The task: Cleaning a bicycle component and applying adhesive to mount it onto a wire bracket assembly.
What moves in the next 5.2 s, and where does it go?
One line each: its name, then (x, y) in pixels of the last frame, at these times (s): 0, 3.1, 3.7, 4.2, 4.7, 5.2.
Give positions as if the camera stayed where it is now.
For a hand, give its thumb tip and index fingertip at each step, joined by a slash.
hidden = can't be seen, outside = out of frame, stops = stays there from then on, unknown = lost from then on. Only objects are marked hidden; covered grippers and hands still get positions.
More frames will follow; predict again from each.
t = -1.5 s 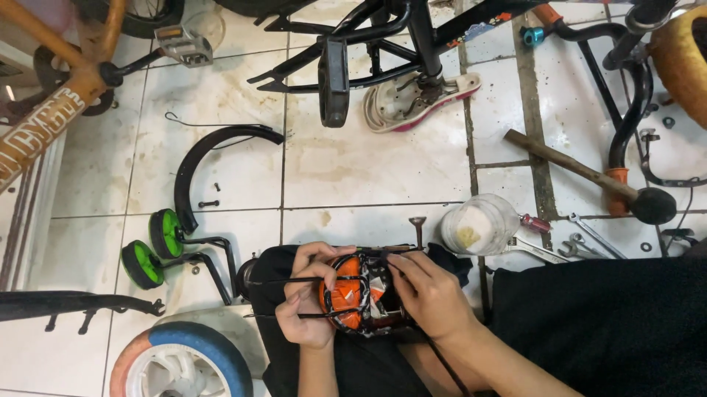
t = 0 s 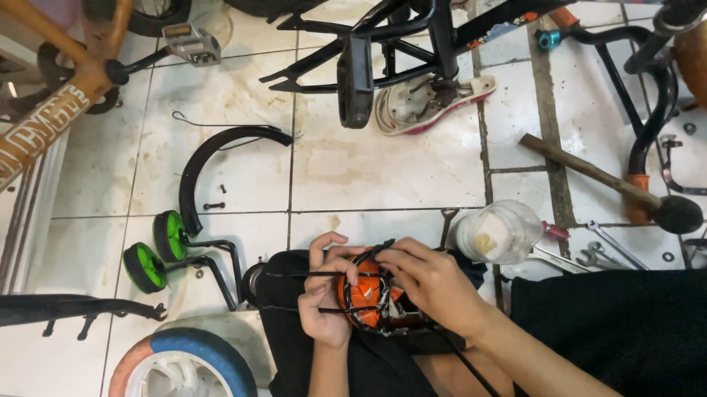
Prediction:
orange padded bicycle carrier with black wire brackets: (381, 292) (392, 292) (403, 287) (399, 285) (392, 293) (397, 291)
small black cleaning rag: (382, 253) (409, 281) (411, 291) (411, 285) (409, 288) (419, 288)
right hand: (394, 271)/(382, 257) (393, 282)/(383, 288) (393, 285)/(377, 287) (396, 281)/(388, 293) (397, 291)/(388, 296) (407, 294)/(394, 295)

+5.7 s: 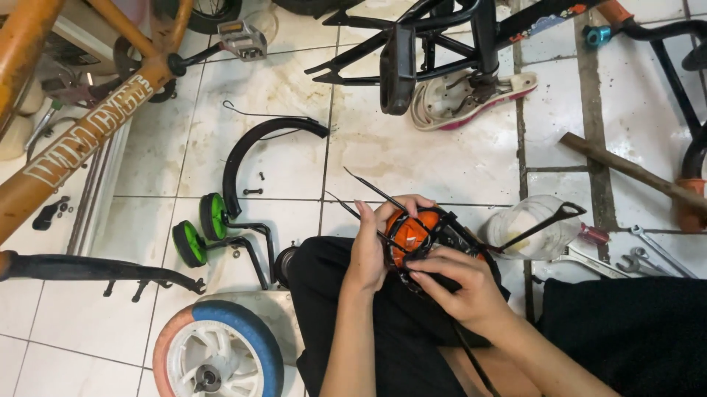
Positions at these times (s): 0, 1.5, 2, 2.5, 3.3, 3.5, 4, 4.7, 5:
orange padded bicycle carrier with black wire brackets: (429, 245) (407, 239) (410, 234) (408, 240) (414, 237) (415, 233) (420, 231) (428, 233) (430, 234)
small black cleaning rag: (433, 276) (389, 249) (390, 248) (401, 238) (418, 236) (423, 215) (419, 224) (435, 222) (447, 222)
left hand: (352, 203)/(410, 221) (331, 213)/(394, 214) (330, 212)/(395, 214) (331, 216)/(398, 190) (338, 218)/(405, 192) (346, 218)/(407, 192) (351, 215)/(411, 195) stops
right hand: (419, 279)/(413, 267) (404, 274)/(385, 261) (407, 283)/(383, 262) (425, 271)/(394, 245) (431, 262)/(409, 233) (430, 253)/(415, 222) (428, 264)/(404, 233) (448, 260)/(429, 235) (446, 261)/(436, 228)

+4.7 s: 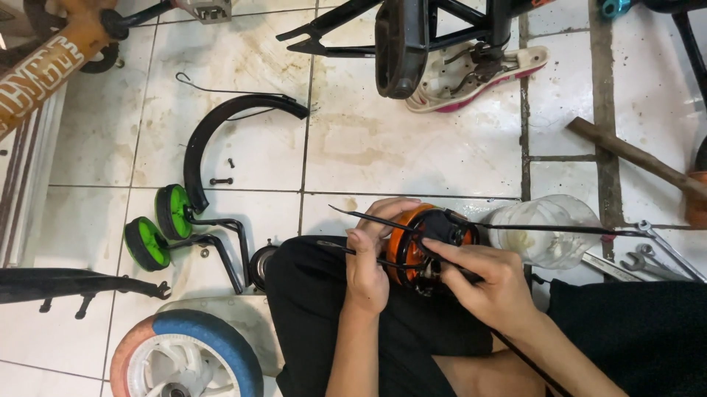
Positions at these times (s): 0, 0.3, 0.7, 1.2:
small black cleaning rag: (436, 228) (448, 227) (449, 232) (449, 241)
right hand: (450, 272)/(429, 244) (447, 271)/(436, 234) (444, 266)/(432, 240) (439, 260)/(435, 245)

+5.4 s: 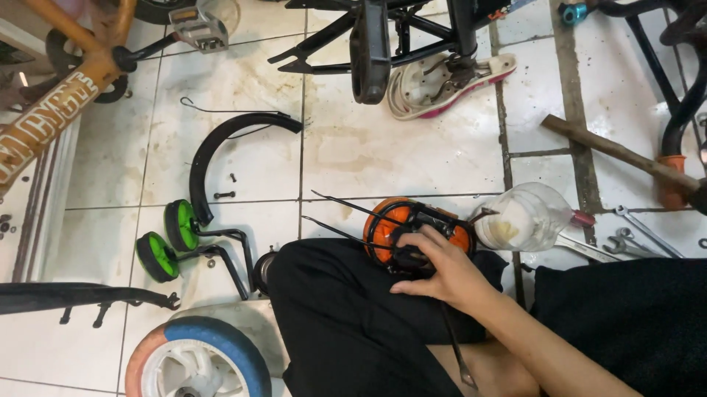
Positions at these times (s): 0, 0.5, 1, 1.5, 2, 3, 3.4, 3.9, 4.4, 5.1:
orange padded bicycle carrier with black wire brackets: (418, 234) (416, 233) (411, 228) (405, 228) (393, 227) (396, 224) (399, 220) stops
small black cleaning rag: (413, 254) (412, 256) (433, 245) (426, 241) (417, 223) (431, 252) (431, 245) (428, 248) (428, 251) (429, 259)
right hand: (393, 293)/(397, 244) (394, 281)/(398, 241) (419, 246)/(413, 230) (423, 246)/(411, 232) (431, 250)/(407, 234) (420, 257)/(405, 245) (415, 260)/(410, 244) (411, 256)/(410, 248) (413, 265)/(412, 259) (416, 273)/(418, 270)

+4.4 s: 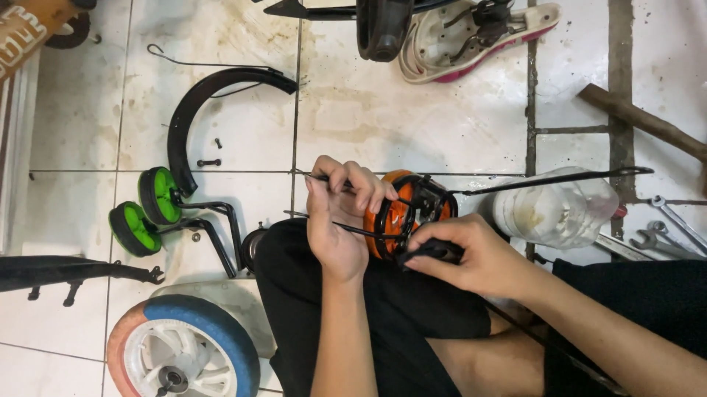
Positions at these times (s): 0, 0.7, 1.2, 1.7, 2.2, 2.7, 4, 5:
orange padded bicycle carrier with black wire brackets: (411, 215) (410, 217) (410, 216) (393, 215) (389, 222) (391, 223) (399, 227) (403, 228)
small black cleaning rag: (435, 250) (436, 258) (440, 249) (414, 247) (413, 246) (413, 247) (423, 243) (426, 228)
left hand: (301, 175)/(337, 192) (302, 174)/(335, 190) (301, 172)/(335, 188) (283, 202)/(339, 189) (280, 215)/(346, 190) (280, 215)/(344, 194) (273, 212)/(338, 200) (274, 207)/(339, 201)
right hand: (416, 266)/(415, 258) (419, 274)/(421, 271) (427, 262)/(435, 260) (389, 262)/(400, 258) (391, 252)/(415, 273) (393, 253)/(415, 281) (401, 246)/(420, 275) (426, 211)/(438, 253)

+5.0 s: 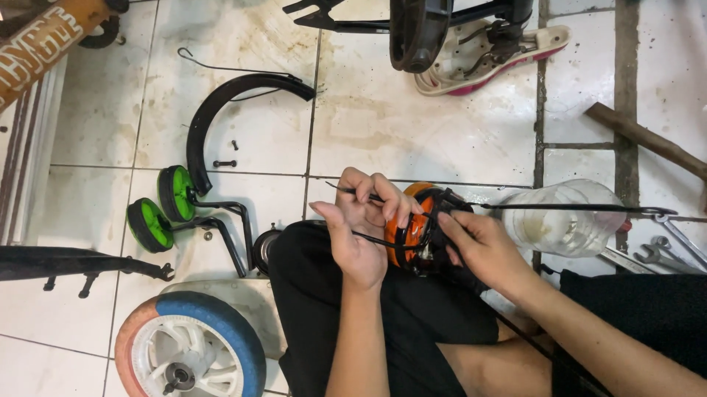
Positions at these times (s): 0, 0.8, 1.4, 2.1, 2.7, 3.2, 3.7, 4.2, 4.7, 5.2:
orange padded bicycle carrier with black wire brackets: (429, 227) (434, 225) (426, 222) (428, 227) (435, 228) (395, 224) (400, 223) (403, 222) stops
small black cleaning rag: (442, 232) (449, 228) (455, 252) (454, 261) (457, 259) (469, 266) (479, 269) (471, 259) (459, 252) (474, 249)
left hand: (307, 203)/(366, 200) (306, 203)/(359, 198) (310, 179)/(348, 187) (306, 182)/(353, 189) (326, 179)/(369, 200) (258, 219)/(294, 216) (264, 223)/(297, 218) (267, 220)/(297, 213) (264, 227)/(296, 218) (261, 216)/(303, 213)
right hand: (443, 215)/(453, 256) (449, 217)/(455, 258) (436, 265)/(432, 261) (441, 278)/(440, 274) (442, 272)/(437, 268) (447, 270)/(446, 261) (459, 264)/(456, 249) (452, 247)/(449, 238) (453, 259)/(447, 252) (466, 241)/(453, 238)

